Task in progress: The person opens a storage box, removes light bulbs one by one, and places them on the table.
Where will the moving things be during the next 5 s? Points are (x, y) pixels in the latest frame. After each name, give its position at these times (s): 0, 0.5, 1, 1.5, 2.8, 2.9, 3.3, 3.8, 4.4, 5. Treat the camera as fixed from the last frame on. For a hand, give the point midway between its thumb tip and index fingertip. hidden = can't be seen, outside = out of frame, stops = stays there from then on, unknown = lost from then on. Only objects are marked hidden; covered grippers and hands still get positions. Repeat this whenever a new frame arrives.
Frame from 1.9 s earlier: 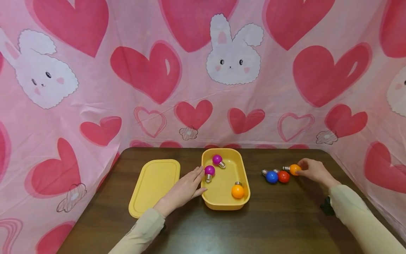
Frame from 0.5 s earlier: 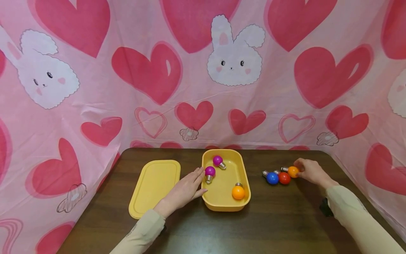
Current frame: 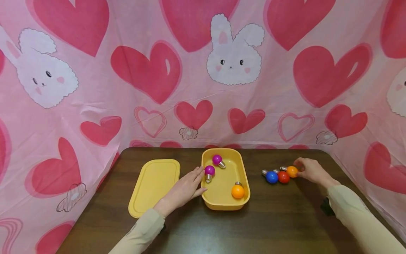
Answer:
right hand: (298, 172) (299, 168) (281, 161) (252, 157) (219, 158) (218, 159) (216, 160) (220, 162) (222, 166) (226, 165)

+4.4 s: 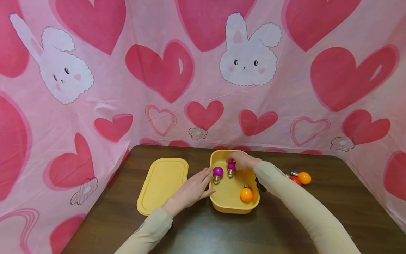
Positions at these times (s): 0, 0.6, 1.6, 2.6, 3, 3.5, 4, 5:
purple light bulb: (232, 167) (236, 164) (287, 151) (320, 172) (317, 173) (316, 175) stops
right hand: (231, 168) (235, 167) (288, 154) (325, 174) (322, 176) (321, 176) (322, 175) (304, 165)

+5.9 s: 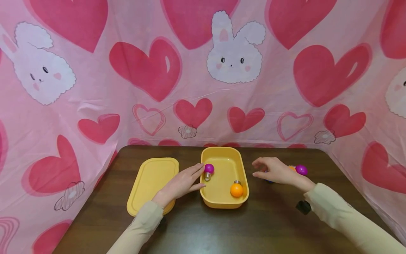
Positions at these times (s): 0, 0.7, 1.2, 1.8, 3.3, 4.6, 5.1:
orange light bulb: (237, 189) (237, 189) (236, 189) (232, 188) (252, 173) (285, 191) (286, 190)
right hand: (254, 172) (234, 181) (234, 189) (230, 192) (252, 177) (285, 195) (288, 193)

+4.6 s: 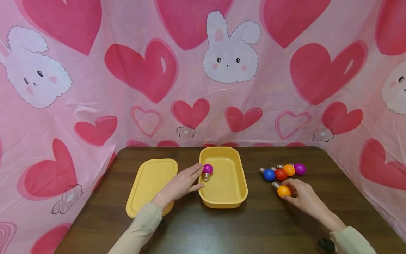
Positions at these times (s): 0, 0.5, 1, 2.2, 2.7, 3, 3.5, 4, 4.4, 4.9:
right hand: (284, 194) (286, 192) (286, 192) (284, 193) (284, 191) (284, 191) (285, 191) (284, 192) (284, 186) (273, 176)

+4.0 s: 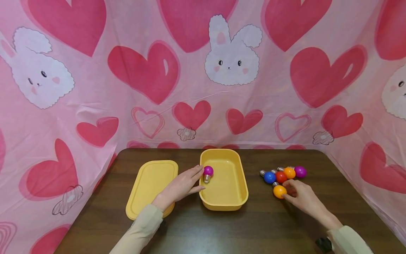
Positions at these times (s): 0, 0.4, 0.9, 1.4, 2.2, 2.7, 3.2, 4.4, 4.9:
purple light bulb: (208, 172) (208, 172) (208, 172) (208, 172) (208, 172) (208, 172) (209, 176) (217, 173) (226, 168)
right hand: (284, 194) (285, 188) (274, 178) (248, 170) (217, 168) (210, 170) (210, 174) (218, 175) (228, 171)

